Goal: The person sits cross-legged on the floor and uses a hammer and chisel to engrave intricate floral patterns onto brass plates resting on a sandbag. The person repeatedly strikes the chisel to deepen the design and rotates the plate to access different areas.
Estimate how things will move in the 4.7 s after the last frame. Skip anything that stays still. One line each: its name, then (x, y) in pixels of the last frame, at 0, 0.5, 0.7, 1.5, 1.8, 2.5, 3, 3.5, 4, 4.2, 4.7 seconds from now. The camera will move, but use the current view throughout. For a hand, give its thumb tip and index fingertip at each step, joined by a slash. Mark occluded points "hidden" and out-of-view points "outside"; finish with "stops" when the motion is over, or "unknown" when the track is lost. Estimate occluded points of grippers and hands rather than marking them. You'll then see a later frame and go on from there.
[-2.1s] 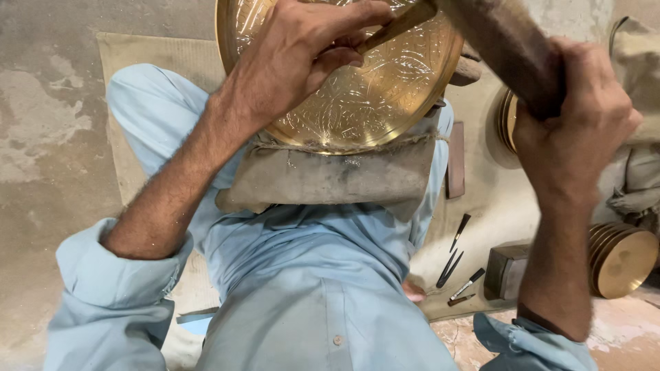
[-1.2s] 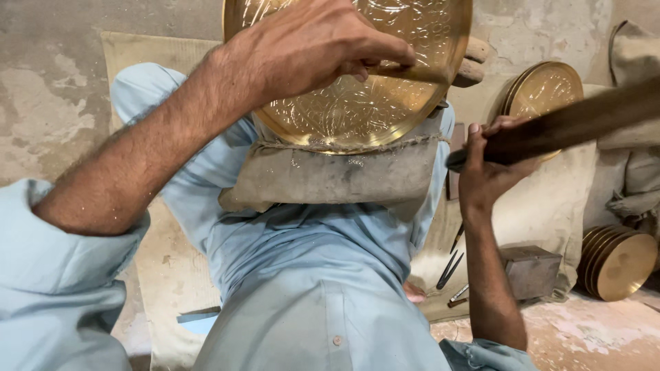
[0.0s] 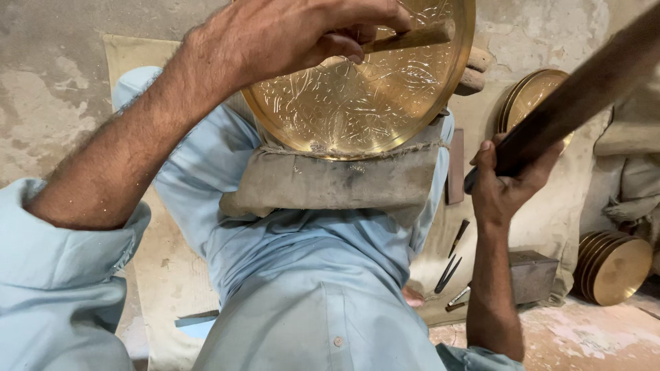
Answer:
wooden-handled chisel: (407, 39) (398, 14) (375, 13) (328, 15) (312, 18) (395, 13) (409, 67) (429, 26) (422, 42) (421, 47) (423, 35)
wooden mallet stick: (572, 98) (547, 43) (517, 31) hidden hidden (557, 33) (576, 105) (487, 122) (514, 91) (568, 108) (572, 101)
left hand: (361, 61)/(401, 19) (356, 45)/outside (352, 40)/outside (334, 37)/outside (329, 42)/outside (359, 50)/outside (368, 68)/(412, 45) (379, 48)/(415, 15) (379, 47)/(421, 16) (380, 40)/(416, 16) (371, 45)/(414, 10)
right hand: (490, 140)/(537, 126) (532, 106)/(588, 49) (571, 91)/(584, 22) (578, 21)/(577, 7) (572, 29)/(576, 5) (531, 71)/(590, 9) (483, 133)/(516, 124) (460, 160)/(484, 145) (464, 157)/(510, 128) (472, 144)/(543, 125) (482, 133)/(546, 102)

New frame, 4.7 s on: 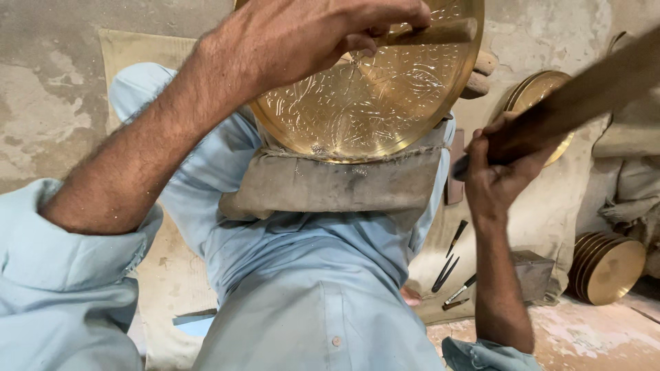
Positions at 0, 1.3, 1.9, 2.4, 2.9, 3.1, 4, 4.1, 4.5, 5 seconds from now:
wooden-handled chisel: (427, 34) (357, 13) (325, 25) (351, 8) (440, 26) (437, 38) (435, 43) (429, 42) (427, 18) (393, 5)
wooden mallet stick: (572, 103) (619, 16) hidden hidden (549, 68) (539, 74) (512, 68) (568, 94) (522, 57) (556, 32)
left hand: (374, 43)/(419, 9) (343, 32)/(341, 11) (334, 37)/outside (346, 23)/outside (386, 30)/(435, 3) (390, 38)/(432, 7) (384, 35)/(429, 14) (368, 32)/(425, 12) (378, 40)/outside (372, 31)/outside
right hand: (482, 133)/(547, 104) (599, 59)/(603, 40) (594, 56)/(604, 31) (603, 74)/(619, 45) (514, 132)/(572, 91) (498, 140)/(552, 107) (497, 126)/(557, 108) (501, 120)/(580, 111) (536, 115)/(581, 76) (562, 86)/(584, 55)

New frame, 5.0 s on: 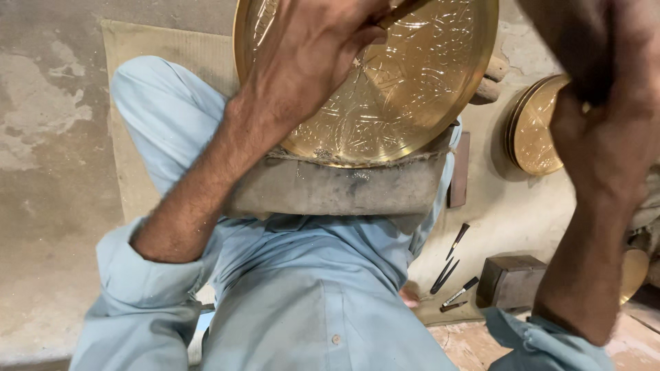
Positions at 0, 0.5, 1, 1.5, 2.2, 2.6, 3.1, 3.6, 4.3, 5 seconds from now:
wooden-handled chisel: (404, 11) (360, 10) (326, 11) (312, 5) (328, 1) (353, 2) (433, 3) (443, 61) (434, 84) (441, 23)
wooden mallet stick: (572, 39) hidden hidden hidden hidden hidden (622, 60) (542, 98) (543, 166) (583, 118)
left hand: (382, 37)/outside (363, 24)/outside (347, 38)/outside (348, 29)/outside (354, 26)/outside (368, 21)/outside (380, 41)/outside (392, 68)/(442, 38) (392, 58)/(428, 58) (386, 37)/outside

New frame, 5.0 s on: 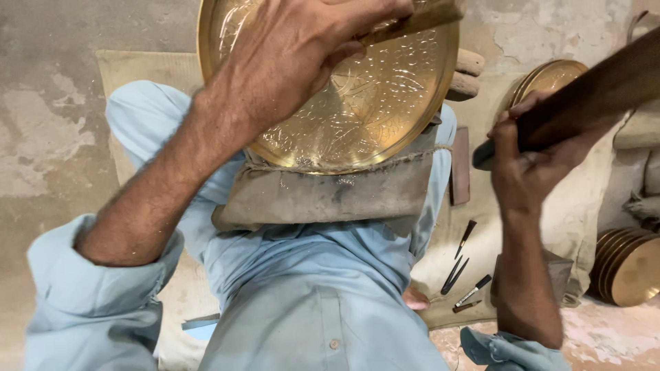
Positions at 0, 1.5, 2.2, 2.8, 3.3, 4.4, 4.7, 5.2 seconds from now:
wooden-handled chisel: (412, 24) (325, 16) (349, 15) (398, 26) (422, 58) outside outside outside
wooden mallet stick: (583, 103) hidden hidden (525, 74) (493, 100) (453, 144) (442, 165) (469, 228)
engraved brass plate: (328, 66) (328, 66) (328, 66) (328, 66) (328, 66) (328, 66) (328, 66) outside
left hand: (361, 43)/(399, 2) (340, 41)/outside (348, 36)/outside (361, 56)/(373, 18) (361, 76)/(410, 37) (93, 40)/outside (132, 0)/outside outside
right hand: (514, 122)/(600, 76) (590, 57)/(594, 42) (576, 75)/(582, 66) (525, 131)/(564, 74) (493, 157)/(540, 122) (434, 166)/(457, 152) (440, 151)/(452, 134) (470, 38)/(446, 40)

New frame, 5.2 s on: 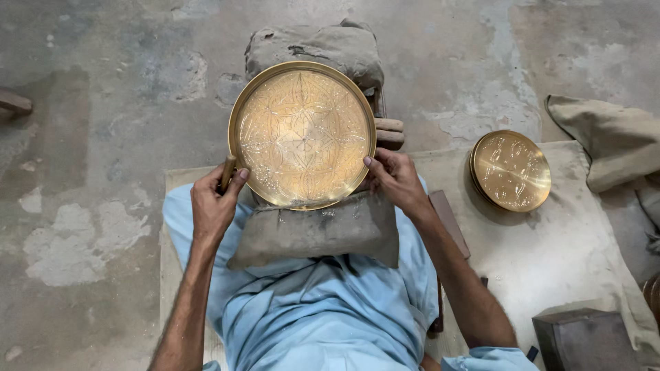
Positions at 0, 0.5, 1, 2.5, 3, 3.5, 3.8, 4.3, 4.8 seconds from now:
wooden-handled chisel: (227, 173) (313, 155) (365, 141) hidden hidden (216, 258) (272, 239) (277, 226) (247, 235)
engraved brass plate: (302, 136) (410, 110) (461, 132) (409, 125) stops
engraved brass plate: (513, 171) (513, 171) (513, 171) (487, 173) (507, 200) (481, 191) (481, 143) (315, 135) (303, 161)
left hand: (246, 170)/(239, 165) (329, 153)/(326, 147) (386, 144)/(378, 148) unknown
right hand: (367, 157)/(357, 162) (474, 134)/(466, 129) (513, 171)/(501, 165) (492, 188)/(476, 196) (531, 214)/(521, 212) (534, 194)/(531, 177) (570, 145)/(575, 137) (379, 96)/(378, 84) (374, 112)/(368, 97)

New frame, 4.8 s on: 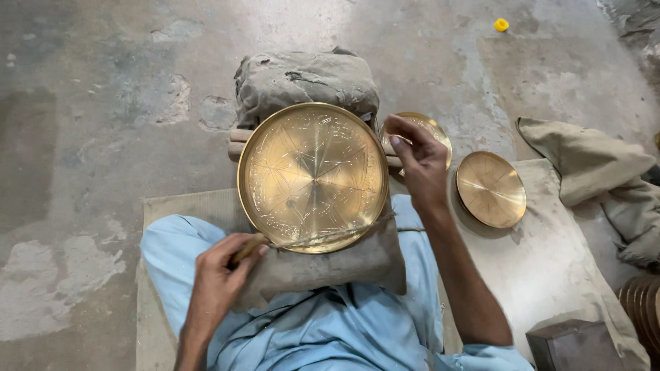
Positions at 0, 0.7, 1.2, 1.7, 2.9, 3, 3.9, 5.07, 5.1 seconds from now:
wooden-handled chisel: (246, 249) (228, 230) (225, 217) (189, 218) (341, 174) (343, 174) (346, 171) (351, 175) (350, 175)
wooden mallet stick: (442, 324) (442, 324) hidden hidden (468, 264) (483, 242) (420, 162) (410, 170) (412, 168)
engraved brass plate: (313, 177) (313, 173) (308, 177) (295, 188) stops
left hand: (263, 251)/(258, 237) (247, 228)/(243, 219) (247, 218)/(240, 214) (205, 225)/(206, 211) (345, 199)/(340, 165) (346, 199)/(343, 164) (344, 197)/(344, 160) (345, 203)/(346, 168) (345, 203)/(346, 169)
right hand: (394, 139)/(391, 123) (380, 228)/(382, 216) (398, 245)/(397, 239) (447, 248)/(445, 236) (465, 266)/(467, 251) (474, 265)/(488, 237) (471, 197)/(447, 144) (464, 202)/(450, 146) (464, 202)/(448, 147)

